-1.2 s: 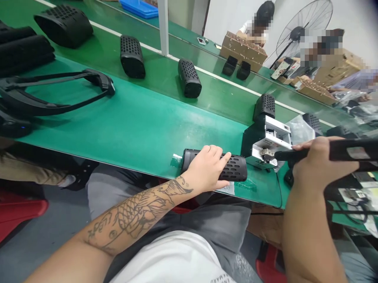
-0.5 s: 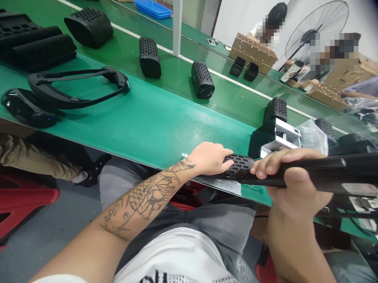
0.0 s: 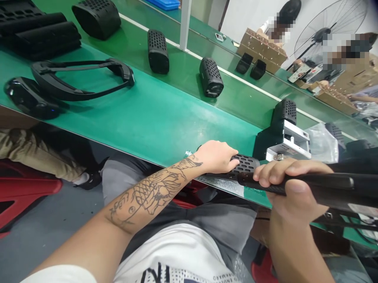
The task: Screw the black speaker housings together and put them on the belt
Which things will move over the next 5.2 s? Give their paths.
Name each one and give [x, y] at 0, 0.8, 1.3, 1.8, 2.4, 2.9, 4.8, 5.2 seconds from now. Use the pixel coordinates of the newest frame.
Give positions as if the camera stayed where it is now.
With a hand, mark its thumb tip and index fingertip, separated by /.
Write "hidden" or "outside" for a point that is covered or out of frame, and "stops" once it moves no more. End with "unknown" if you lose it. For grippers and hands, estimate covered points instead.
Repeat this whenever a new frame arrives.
black electric screwdriver: [313, 186] [305, 185] [350, 167] [327, 202] [267, 176] [256, 178] [373, 192] outside
black perforated speaker housing: [229, 165] [230, 166] [233, 167] [229, 168] [219, 170] [218, 170] [270, 104] [270, 104]
black perforated speaker housing: [211, 76] [211, 76] [211, 76] [211, 76] [211, 76] [211, 76] [227, 81] [224, 81]
left hand: [237, 162]/[234, 157] [239, 162]/[235, 157] [240, 161]/[235, 157] [236, 165]/[227, 152] [229, 168]/[224, 162] [228, 166]/[226, 161] [237, 93]/[220, 84] [223, 91]/[209, 78]
right hand: [288, 181]/[288, 175] [296, 196]/[285, 182] [339, 154]/[347, 159] outside/[350, 186] [243, 175]/[246, 165] [229, 183]/[236, 170] [374, 190]/outside unknown

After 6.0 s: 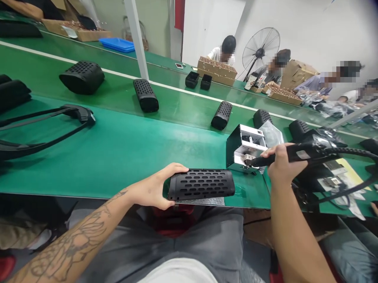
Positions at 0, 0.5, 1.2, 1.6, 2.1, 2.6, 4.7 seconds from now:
black electric screwdriver: [286, 155] [289, 201] [265, 193] [261, 191] [288, 153] [261, 195] hidden
black perforated speaker housing: [202, 184] [198, 184] [195, 183] [193, 182] [194, 184] [192, 186] [186, 190]
left hand: [171, 201]/[188, 172] [181, 204]/[181, 166] [183, 206]/[182, 169] [183, 205]/[182, 169] [185, 204]/[184, 171] [186, 206]/[185, 170] [189, 205]/[186, 171]
right hand: [278, 142]/[279, 150] [315, 204]/[302, 187] [259, 196]/[261, 188] [254, 197]/[257, 190] [281, 142]/[282, 148] [275, 198]/[266, 182] unknown

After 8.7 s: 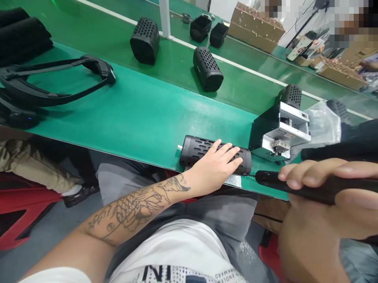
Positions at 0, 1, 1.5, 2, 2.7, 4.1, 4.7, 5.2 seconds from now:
black electric screwdriver: [325, 187] [311, 178] [351, 150] [322, 189] [265, 164] [296, 191] [224, 169] [226, 170]
left hand: [227, 167]/[239, 161] [224, 169]/[236, 163] [223, 170]/[236, 159] [208, 168]/[220, 143] [210, 170]/[222, 143] [202, 178]/[203, 139] [205, 178]/[206, 141] [206, 177]/[207, 142]
right hand: [349, 197]/[342, 177] [291, 183]/[296, 173] [336, 134]/[336, 144] [362, 208]/[334, 175] [247, 170]/[253, 161] unknown

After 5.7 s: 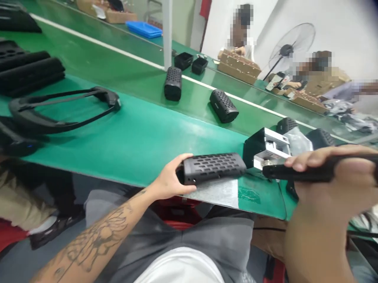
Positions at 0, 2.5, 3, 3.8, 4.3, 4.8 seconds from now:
black electric screwdriver: [325, 170] [318, 216] [293, 201] [286, 200] [321, 168] [301, 212]
black perforated speaker housing: [211, 168] [270, 131] stops
black perforated speaker housing: [224, 106] [222, 179] [221, 179] [217, 178] [233, 183] [224, 186]
left hand: [196, 187]/[195, 155] [179, 185]/[207, 175] [179, 189]/[208, 180] [181, 191]/[210, 179] [195, 197]/[212, 164] [197, 199]/[200, 161]
right hand: [341, 164]/[327, 164] [340, 228]/[330, 207] [288, 206]/[286, 193] [283, 208]/[285, 198] [316, 155]/[313, 160] [324, 225]/[314, 204]

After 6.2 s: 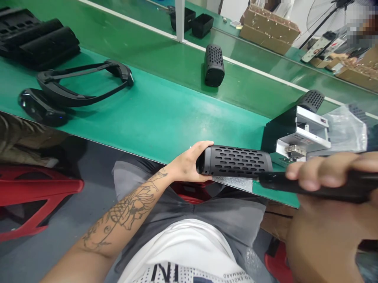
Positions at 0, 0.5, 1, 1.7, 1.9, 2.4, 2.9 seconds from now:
black electric screwdriver: hidden [360, 157] [313, 200] [265, 180] [268, 175] outside outside
black perforated speaker housing: [235, 162] [233, 161] [234, 162] [229, 163] [228, 162] [224, 162] [238, 163]
left hand: [211, 177]/[215, 144] [209, 176]/[213, 143] [211, 178]/[215, 143] [213, 180]/[217, 145] [214, 179]/[217, 145] [213, 199]/[208, 170] [231, 179]/[260, 170]

